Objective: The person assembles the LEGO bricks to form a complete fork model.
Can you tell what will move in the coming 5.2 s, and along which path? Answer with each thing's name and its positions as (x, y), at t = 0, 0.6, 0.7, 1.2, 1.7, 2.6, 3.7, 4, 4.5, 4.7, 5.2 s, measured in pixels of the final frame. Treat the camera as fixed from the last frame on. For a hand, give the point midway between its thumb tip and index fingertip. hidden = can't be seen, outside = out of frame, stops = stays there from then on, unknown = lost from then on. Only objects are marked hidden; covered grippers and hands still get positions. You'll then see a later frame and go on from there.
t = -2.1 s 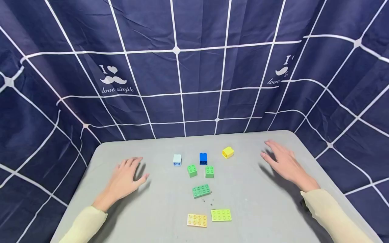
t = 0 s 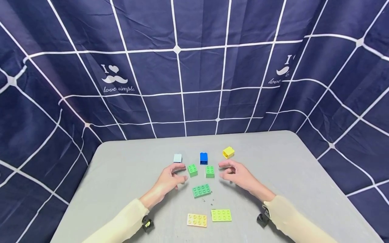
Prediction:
green square brick: (193, 170) (193, 170) (193, 170) (193, 170) (190, 172) (177, 174) (158, 176) (153, 176) stops
left hand: (191, 174) (196, 173) (197, 172) (197, 173) (195, 174) (180, 176) (160, 178) (155, 179) stops
right hand: (226, 171) (219, 173) (218, 173) stops

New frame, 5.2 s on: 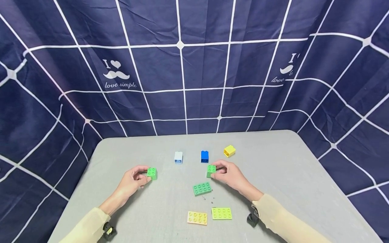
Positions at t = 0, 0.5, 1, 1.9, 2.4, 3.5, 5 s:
green square brick: (211, 171) (211, 171) (206, 171) (189, 167) (176, 168) (156, 167) (150, 170)
right hand: (217, 172) (218, 172) (213, 170) (195, 168) (182, 169) (162, 169) (155, 171)

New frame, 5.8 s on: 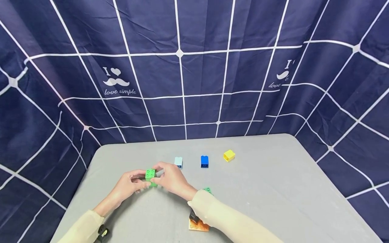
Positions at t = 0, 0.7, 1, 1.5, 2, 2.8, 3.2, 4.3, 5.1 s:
pale yellow flat plate: (199, 225) (199, 225) (199, 225) (199, 225) (199, 225) (199, 225) (199, 225) (199, 224) (194, 217)
lime green flat plate: (223, 220) (223, 220) (223, 220) (223, 220) (223, 220) (223, 220) (223, 220) (224, 219) (215, 216)
left hand: (154, 180) (154, 181) (151, 184) (154, 193) (167, 199) (187, 211) (194, 215) (201, 229) (195, 221)
right hand: (156, 177) (158, 175) (163, 174) (176, 172) (190, 177) (211, 189) (222, 199) (231, 222) (223, 220)

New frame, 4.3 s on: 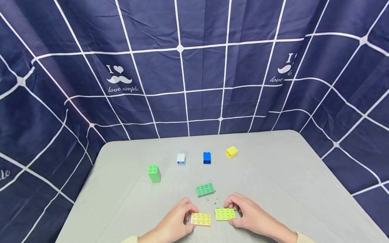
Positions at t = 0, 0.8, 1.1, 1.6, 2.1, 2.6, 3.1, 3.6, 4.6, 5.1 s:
pale yellow flat plate: (201, 219) (196, 212) stops
lime green flat plate: (225, 214) (217, 212) stops
left hand: (203, 224) (197, 216) (197, 216) (197, 216) (197, 217) stops
right hand: (233, 218) (225, 215) (223, 217) (224, 215) (223, 216) (222, 214) (228, 202) (236, 184) (246, 153) (242, 150)

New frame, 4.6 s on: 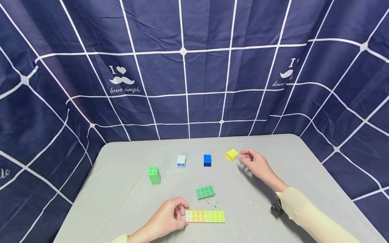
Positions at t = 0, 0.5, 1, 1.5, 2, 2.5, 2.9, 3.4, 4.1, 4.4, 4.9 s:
yellow square brick: (232, 155) (232, 154) (232, 155) (230, 155) (228, 157) (229, 159) (228, 160) (228, 164) (228, 169) (229, 175) (227, 182)
right hand: (246, 156) (243, 153) (241, 156) (238, 158) (235, 162) (236, 161) (235, 164) (234, 165) (235, 170) (235, 175) (234, 183)

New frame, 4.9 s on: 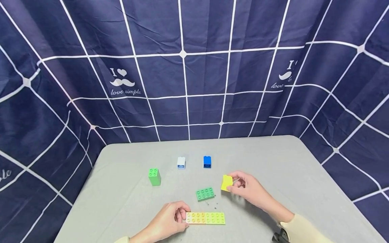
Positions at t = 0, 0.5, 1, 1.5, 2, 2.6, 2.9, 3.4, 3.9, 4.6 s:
yellow square brick: (227, 183) (224, 193) (223, 206) (223, 212) (222, 215) stops
right hand: (233, 184) (231, 195) (230, 209) (229, 216) (229, 220) (228, 221) stops

